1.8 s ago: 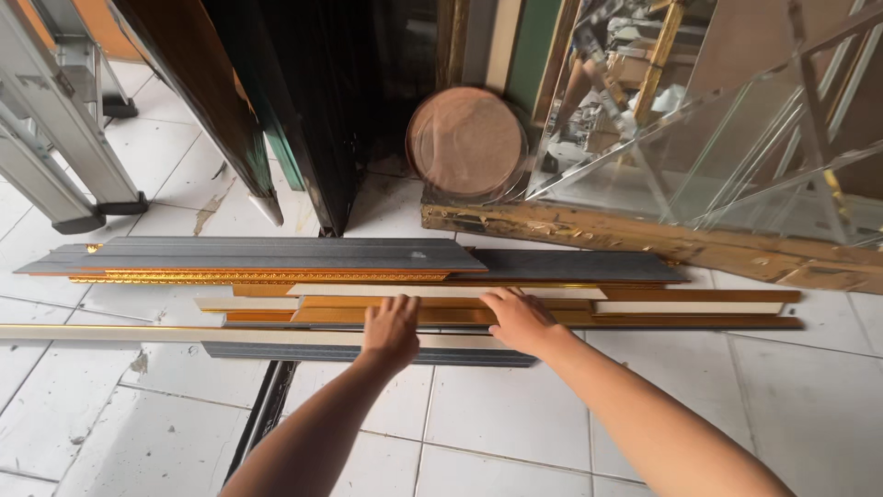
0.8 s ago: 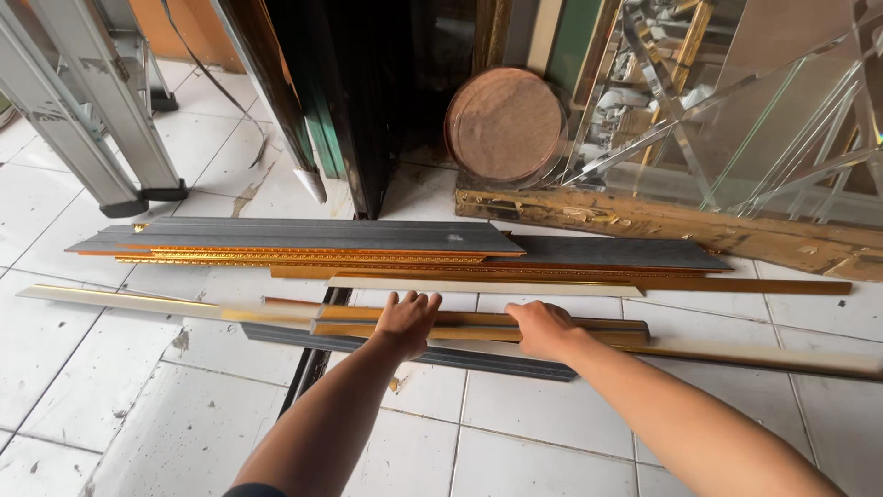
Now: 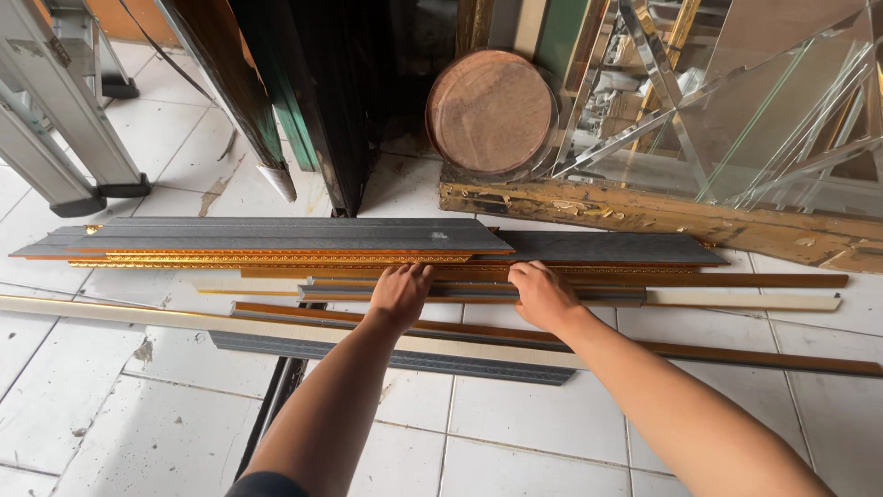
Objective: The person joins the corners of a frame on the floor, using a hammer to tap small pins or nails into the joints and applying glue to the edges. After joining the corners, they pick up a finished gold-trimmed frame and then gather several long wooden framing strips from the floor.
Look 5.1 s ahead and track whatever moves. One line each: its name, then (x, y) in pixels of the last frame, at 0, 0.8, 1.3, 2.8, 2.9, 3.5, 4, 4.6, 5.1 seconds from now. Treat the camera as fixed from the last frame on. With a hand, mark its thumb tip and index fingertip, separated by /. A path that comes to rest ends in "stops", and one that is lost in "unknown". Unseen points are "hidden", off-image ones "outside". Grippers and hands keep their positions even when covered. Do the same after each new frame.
bundle of dark grey and gold-brown framing strips: (490, 294) (505, 323) (512, 331) (524, 324) (526, 321) (545, 306) (525, 322) (518, 329) (523, 330)
left hand: (418, 295)/(426, 282) (438, 334)/(446, 309) (431, 344)/(443, 314) (289, 314)/(246, 310) (296, 318)/(260, 307) (413, 351)/(416, 321) (397, 342)/(413, 313) (409, 347)/(426, 303) (408, 345)/(411, 320)
right hand: (524, 300)/(516, 287) (553, 335)/(548, 329) (550, 355)/(543, 341) (600, 362)/(601, 348) (593, 355)/(587, 334) (569, 310)/(567, 290) (559, 346)/(551, 314) (568, 352)/(548, 328) (568, 347)/(544, 323)

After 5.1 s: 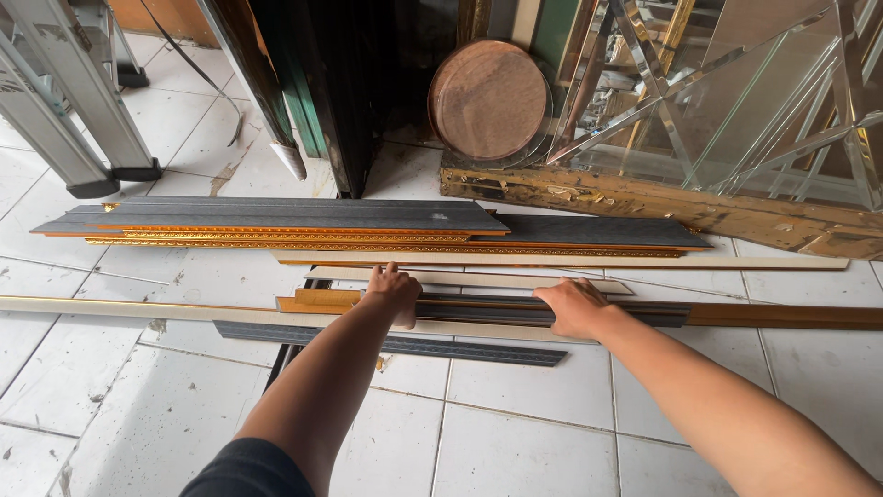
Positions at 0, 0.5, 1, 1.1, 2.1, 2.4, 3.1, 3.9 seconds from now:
bundle of dark grey and gold-brown framing strips: (517, 309) (530, 300) (532, 302) (536, 304) (538, 298) (542, 304) (547, 305) (535, 309)
left hand: (408, 323)/(411, 300) (311, 231)/(299, 233) (349, 255)/(356, 271) (365, 260)/(372, 278) (452, 324)/(458, 296) (424, 301)/(451, 297) (376, 297)/(353, 258) (445, 329)/(461, 280)
right hand: (559, 323)/(538, 302) (560, 319)/(544, 298) (541, 322)/(526, 300) (531, 323)/(516, 302) (509, 310)/(505, 285) (502, 314)/(496, 289) (533, 324)/(523, 299) (502, 328)/(487, 298)

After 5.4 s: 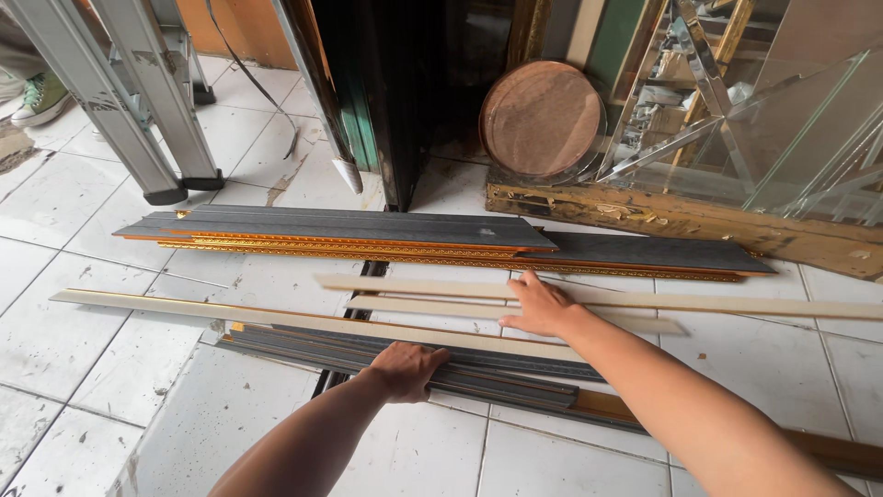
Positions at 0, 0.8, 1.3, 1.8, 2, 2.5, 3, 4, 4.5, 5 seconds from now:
bundle of dark grey and gold-brown framing strips: (476, 381) (480, 389) (512, 402) (472, 398) (460, 397) (485, 400) (572, 401) (542, 387) (548, 377) (766, 405)
bundle of cream and grey gold-edged framing strips: (476, 309) (483, 336) (487, 345) (488, 359) (482, 360) (505, 358) (559, 346) (570, 355) (613, 346) hidden
left hand: (424, 391)/(441, 363) (403, 399)/(436, 343) (453, 415)/(488, 364) (370, 404)/(407, 351) (349, 401)/(393, 350) (387, 404)/(437, 360) (482, 401)/(527, 355) (468, 387)/(497, 350) (486, 380)/(497, 347) (725, 426)/(717, 384)
right hand: (499, 324)/(507, 288) (602, 348)/(590, 319) (545, 350)/(528, 328) (537, 370)/(522, 357) (522, 370)/(507, 347) (614, 380)/(604, 357) (674, 348)/(673, 336) (551, 369)/(530, 328) (559, 356)/(553, 339) outside

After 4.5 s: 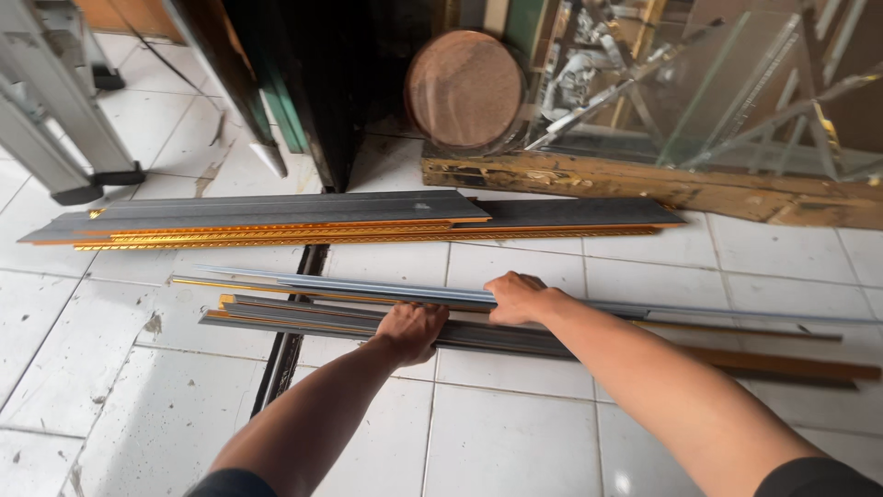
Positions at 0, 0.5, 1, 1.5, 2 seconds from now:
bundle of dark grey and gold-brown framing strips: (490, 338) (647, 339) hidden hidden hidden
bundle of cream and grey gold-edged framing strips: (504, 301) outside hidden hidden hidden
left hand: (432, 348)/(441, 316) (612, 361)/(608, 326) unknown
right hand: (496, 318)/(492, 303) outside/(833, 248) unknown

